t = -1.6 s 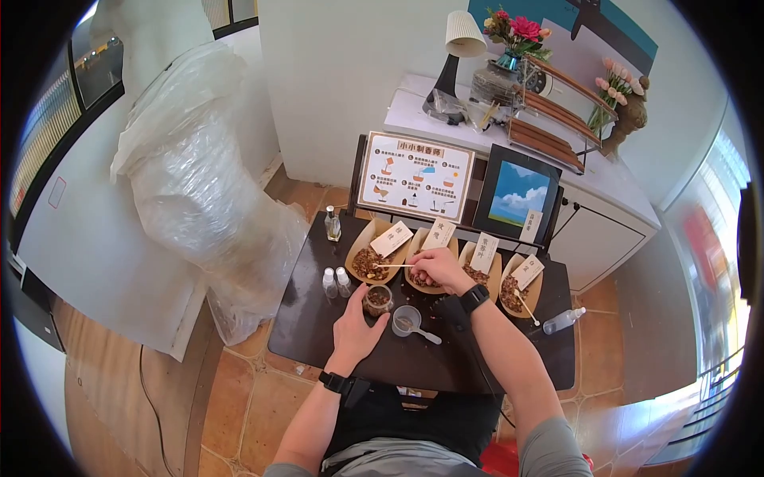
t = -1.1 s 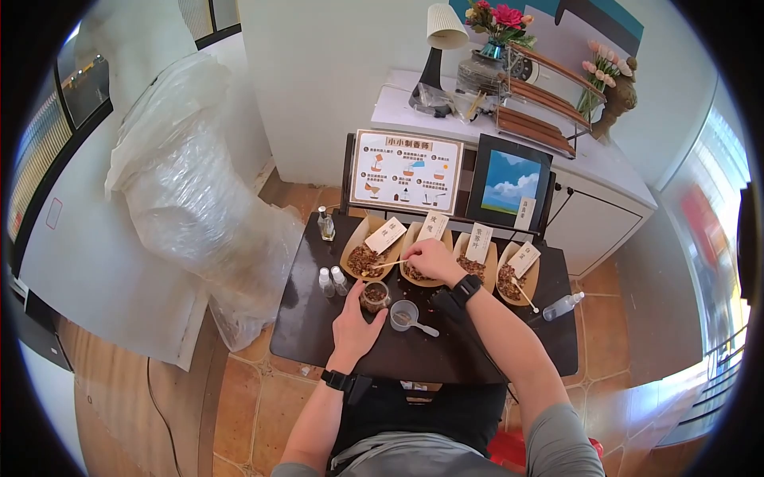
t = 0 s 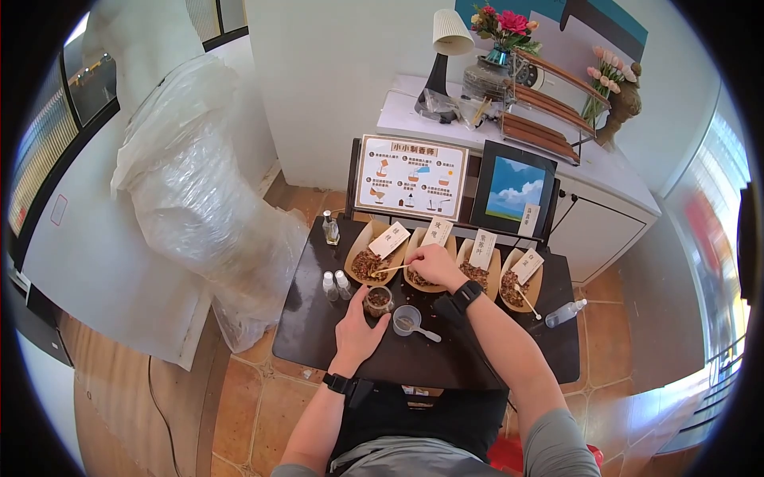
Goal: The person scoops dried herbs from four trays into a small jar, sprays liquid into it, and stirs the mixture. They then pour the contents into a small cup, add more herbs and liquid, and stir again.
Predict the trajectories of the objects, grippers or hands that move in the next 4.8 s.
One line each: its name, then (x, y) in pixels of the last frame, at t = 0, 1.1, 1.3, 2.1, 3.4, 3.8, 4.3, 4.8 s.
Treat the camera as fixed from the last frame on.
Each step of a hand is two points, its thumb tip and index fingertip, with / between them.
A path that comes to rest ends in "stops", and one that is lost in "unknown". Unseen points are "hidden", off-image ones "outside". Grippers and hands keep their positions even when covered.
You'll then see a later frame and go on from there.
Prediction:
small wooden spoon: (392, 268) (400, 287) (403, 264) (393, 271) (399, 254) (394, 270) (399, 259) (395, 270)
right hand: (414, 262)/(409, 263) (428, 276)/(421, 274) (429, 260)/(422, 259) (415, 264)/(407, 268) (420, 252)/(415, 252) (415, 264)/(408, 264) (421, 258)/(413, 258) (416, 263)/(409, 264)

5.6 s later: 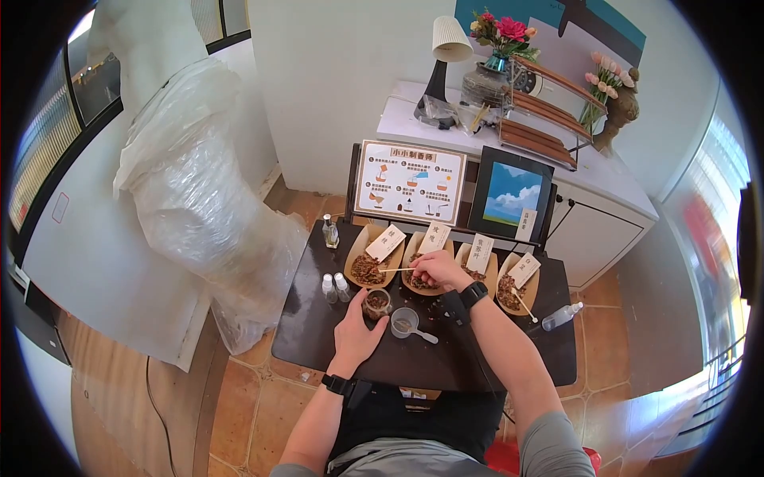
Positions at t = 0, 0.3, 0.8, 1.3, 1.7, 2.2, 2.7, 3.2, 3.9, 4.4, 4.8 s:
small wooden spoon: (396, 270) (397, 268) (393, 274) (392, 272) (389, 268) (393, 271) (393, 267) (393, 272) (398, 268) (399, 288) (396, 285)
right hand: (417, 266)/(410, 268) (418, 263)/(412, 263) (412, 265)/(408, 271) (412, 263)/(408, 269) (412, 260)/(407, 261) (414, 262)/(408, 264) (415, 264)/(407, 266) (411, 269)/(406, 267) (419, 266)/(411, 265) (426, 279)/(418, 279) (424, 277)/(417, 276)

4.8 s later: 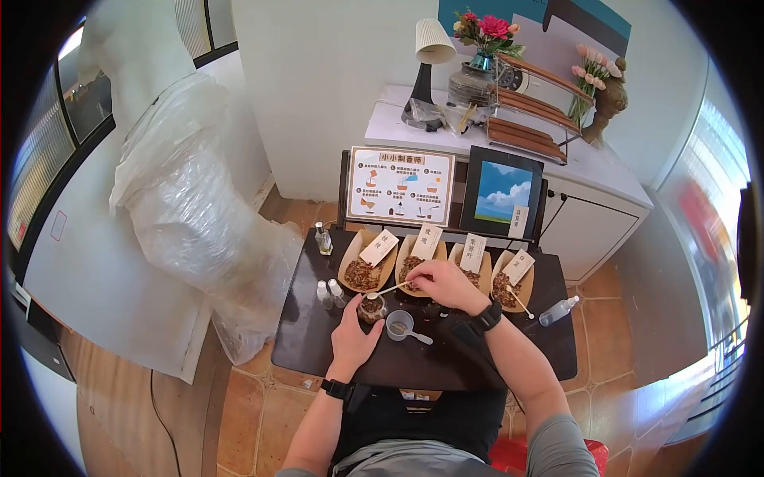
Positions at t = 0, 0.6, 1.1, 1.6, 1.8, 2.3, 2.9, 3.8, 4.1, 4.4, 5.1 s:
small wooden spoon: (389, 289) (392, 269) (379, 276) stops
small glass jar: (371, 309) (370, 309) (370, 311) (356, 319) (358, 353) (446, 346) stops
clear spray bottle with blue label: (557, 311) (557, 311) (557, 311) (557, 311) (557, 311) (557, 311) (557, 311) (480, 334) (477, 335) stops
left hand: (381, 323)/(358, 297) (381, 323)/(358, 298) (380, 322)/(358, 298) (368, 333)/(344, 308) (372, 367)/(346, 339) (449, 364)/(439, 331) (441, 360)/(433, 324) stops
right hand: (416, 279)/(410, 279) (412, 270)/(406, 266) (398, 280)/(393, 273) (474, 315)/(467, 307) (480, 348)/(476, 342) (477, 355)/(474, 348) (554, 318)/(578, 312) (482, 346)/(484, 319) (475, 348)/(472, 324) (468, 350)/(462, 328) (469, 348)/(460, 330)

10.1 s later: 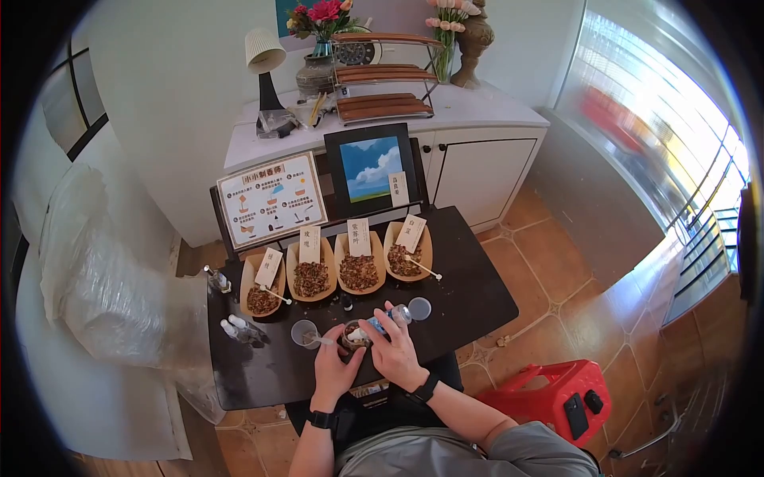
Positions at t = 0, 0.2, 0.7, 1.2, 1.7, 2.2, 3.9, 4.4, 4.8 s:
clear spray bottle with blue label: (381, 323) (381, 323) (380, 324) (380, 323) (380, 323) (380, 323) (471, 262) stops
round translucent jar lid: (419, 309) (419, 309) (419, 309) (419, 309) (419, 309) (419, 309) (419, 309) (417, 307) (354, 331)
right hand: (378, 339)/(361, 323) (378, 340)/(361, 324) (378, 340)/(361, 324) (378, 340)/(361, 323) (377, 339)/(360, 324) (377, 340)/(360, 323) (460, 272)/(476, 258) (413, 316)/(419, 302) (359, 344)/(358, 330)

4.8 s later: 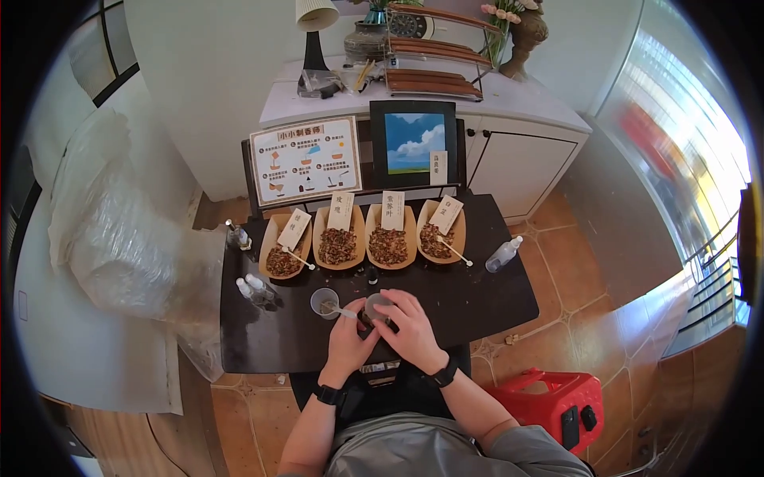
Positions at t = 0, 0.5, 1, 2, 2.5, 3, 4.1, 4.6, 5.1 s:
small glass jar: (374, 318) (373, 318) (391, 292) (383, 167) (381, 162) (425, 292) (461, 282) stops
round translucent jar lid: (378, 306) (379, 307) (392, 280) (384, 115) (387, 112) (430, 282) (467, 275) stops
left hand: (380, 329)/(365, 300) (378, 330)/(364, 297) (378, 329)/(366, 300) (377, 326)/(367, 303) (375, 326)/(368, 305) (376, 327)/(368, 307) (377, 327)/(372, 313) (375, 324)/(373, 317) unknown
right hand: (381, 321)/(383, 306) (377, 328)/(380, 304) (388, 304)/(394, 276) (392, 180)/(391, 96) (390, 194)/(391, 108) (418, 304)/(431, 281) (410, 309)/(418, 318) (384, 316)/(395, 324) (383, 317)/(394, 326)

